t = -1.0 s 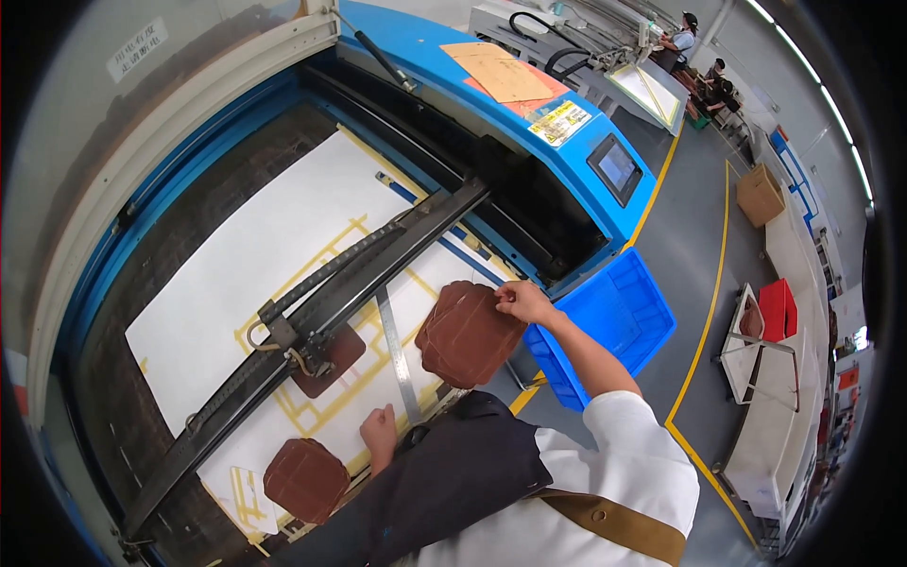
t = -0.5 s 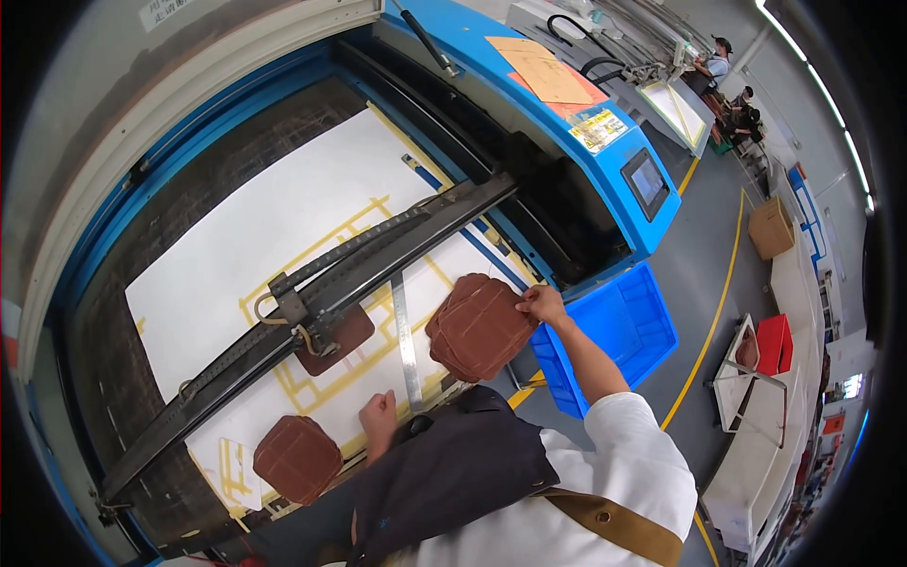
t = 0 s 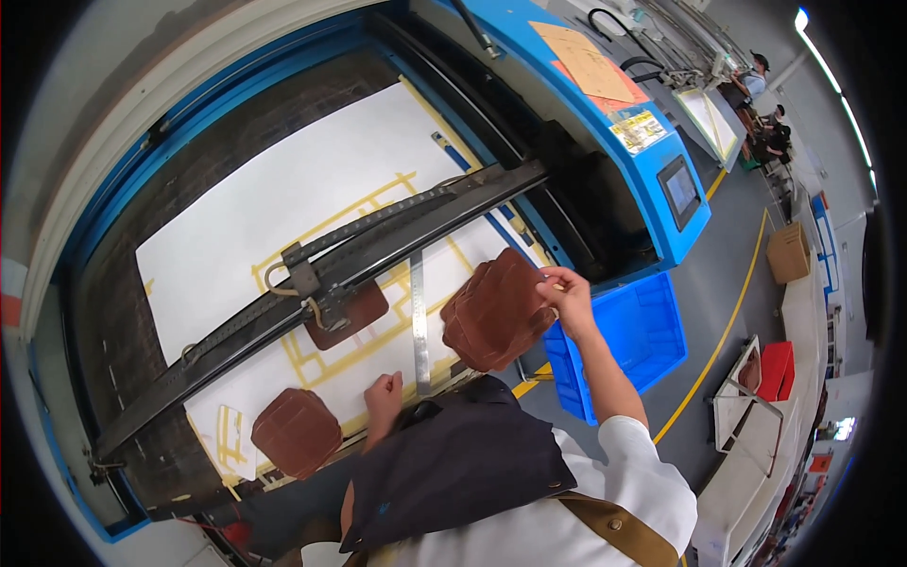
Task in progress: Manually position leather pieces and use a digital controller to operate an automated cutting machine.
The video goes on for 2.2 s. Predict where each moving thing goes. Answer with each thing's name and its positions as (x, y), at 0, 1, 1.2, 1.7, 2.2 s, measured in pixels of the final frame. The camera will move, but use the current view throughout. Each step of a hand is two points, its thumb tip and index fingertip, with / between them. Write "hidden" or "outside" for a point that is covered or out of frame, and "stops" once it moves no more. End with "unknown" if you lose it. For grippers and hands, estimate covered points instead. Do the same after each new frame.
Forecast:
right hand: (540, 286)/(541, 274) (517, 271)/(517, 279) stops

